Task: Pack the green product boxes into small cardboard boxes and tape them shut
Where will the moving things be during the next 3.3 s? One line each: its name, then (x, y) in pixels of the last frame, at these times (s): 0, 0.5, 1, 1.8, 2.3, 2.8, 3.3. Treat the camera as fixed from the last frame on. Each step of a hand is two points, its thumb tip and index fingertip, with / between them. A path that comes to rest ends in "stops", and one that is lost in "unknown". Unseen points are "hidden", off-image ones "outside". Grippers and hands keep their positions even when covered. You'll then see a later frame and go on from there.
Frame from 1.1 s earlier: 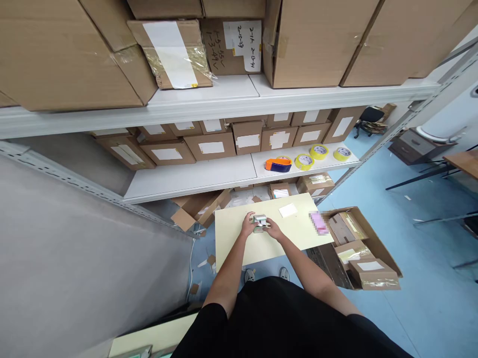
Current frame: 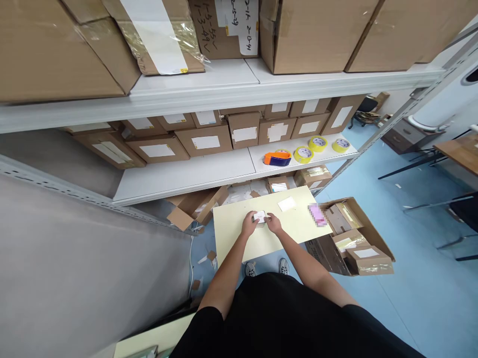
green and white product box: (261, 218) (235, 214) (220, 214) (231, 214) stops
orange and blue tape dispenser: (277, 158) (277, 158) (277, 158) (273, 158) (268, 177) (294, 217) (320, 221)
left hand: (258, 220)/(257, 214) (234, 215)/(232, 211) (224, 211)/(217, 204) (251, 213)/(244, 204) (239, 217)/(221, 209) (255, 217)/(239, 208) (261, 222)/(253, 216)
right hand: (265, 218)/(265, 215) (237, 213)/(237, 216) (241, 211)/(240, 207) (277, 163)/(276, 157) (274, 184)/(271, 176) (301, 224)/(297, 217) (303, 219)/(301, 215)

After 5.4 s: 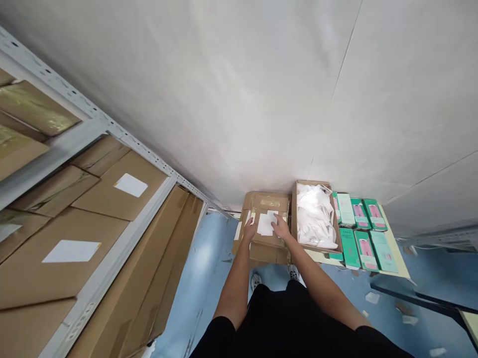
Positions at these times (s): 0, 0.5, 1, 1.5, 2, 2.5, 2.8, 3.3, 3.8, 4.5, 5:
small cardboard box with white label: (267, 227) (266, 223) (262, 219) (261, 216) (349, 266) outside outside outside outside outside outside
left hand: (258, 222)/(254, 218) (252, 227)/(250, 226) (246, 225)/(246, 216) (234, 219)/(240, 210) (301, 254)/(309, 231) outside outside outside unknown
right hand: (272, 222)/(272, 213) (272, 241)/(273, 230) (268, 238)/(278, 232) (276, 239)/(284, 230) (381, 325)/(393, 304) outside outside outside outside outside outside

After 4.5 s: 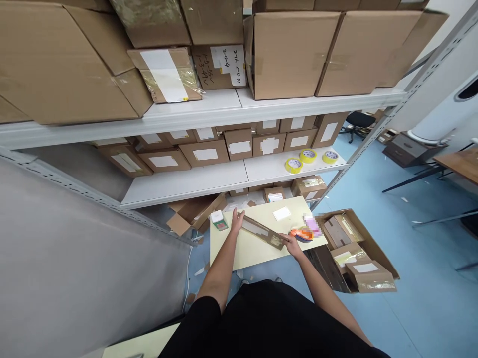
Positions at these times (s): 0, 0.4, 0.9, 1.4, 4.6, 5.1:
orange and blue tape dispenser: (302, 235) (302, 235) (302, 235) (302, 235) (298, 233) (283, 217)
left hand: (244, 211)/(238, 209) (242, 221)/(238, 216) (240, 231)/(234, 225) (250, 241)/(244, 233) (243, 232)/(241, 232) (245, 231)/(243, 230)
right hand: (280, 240)/(275, 235) (277, 234)/(280, 219) (273, 230)/(276, 225) (270, 224)/(275, 224) (296, 238)/(298, 233) (282, 225)/(284, 216)

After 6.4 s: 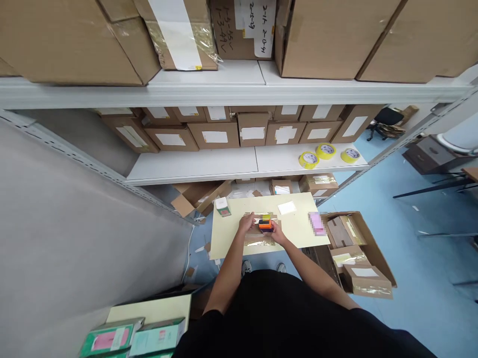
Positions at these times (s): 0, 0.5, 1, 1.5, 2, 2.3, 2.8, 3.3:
left hand: (253, 213)/(254, 222) (257, 208)/(254, 214) (260, 213)/(257, 215) (262, 214)/(258, 214) (256, 211)/(255, 210) (257, 211)/(256, 210) (238, 220)/(236, 221) (247, 222)/(246, 222)

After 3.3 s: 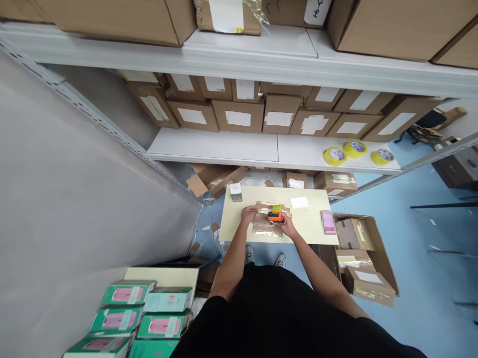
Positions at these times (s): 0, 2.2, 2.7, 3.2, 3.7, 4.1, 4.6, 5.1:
left hand: (259, 211)/(258, 211) (277, 211)/(271, 211) (273, 207)/(269, 210) (270, 204)/(268, 207) (270, 202)/(268, 204) (270, 203)/(268, 204) (274, 202)/(268, 205) (268, 196)/(258, 194)

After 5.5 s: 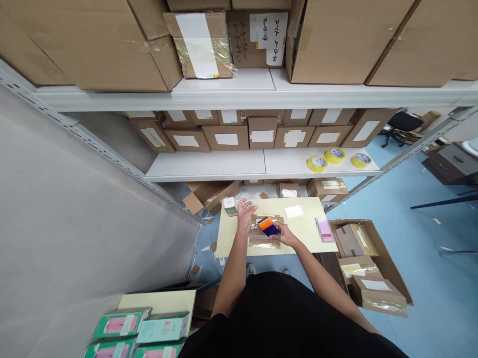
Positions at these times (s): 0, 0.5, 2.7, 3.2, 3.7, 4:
orange and blue tape dispenser: (269, 227) (269, 225) (301, 223) (296, 226) (305, 229) (307, 234)
small cardboard box with white label: (265, 234) (265, 234) (270, 226) stops
left hand: (256, 205)/(248, 199) (249, 207)/(245, 203) (255, 219)/(253, 220) (257, 218)/(253, 217) (256, 219)/(253, 220) (260, 221)/(253, 219)
right hand: (268, 237)/(268, 227) (270, 224)/(274, 227) (293, 224)/(302, 223) (284, 223)/(290, 224) (299, 230)/(300, 234) (279, 224)/(281, 229)

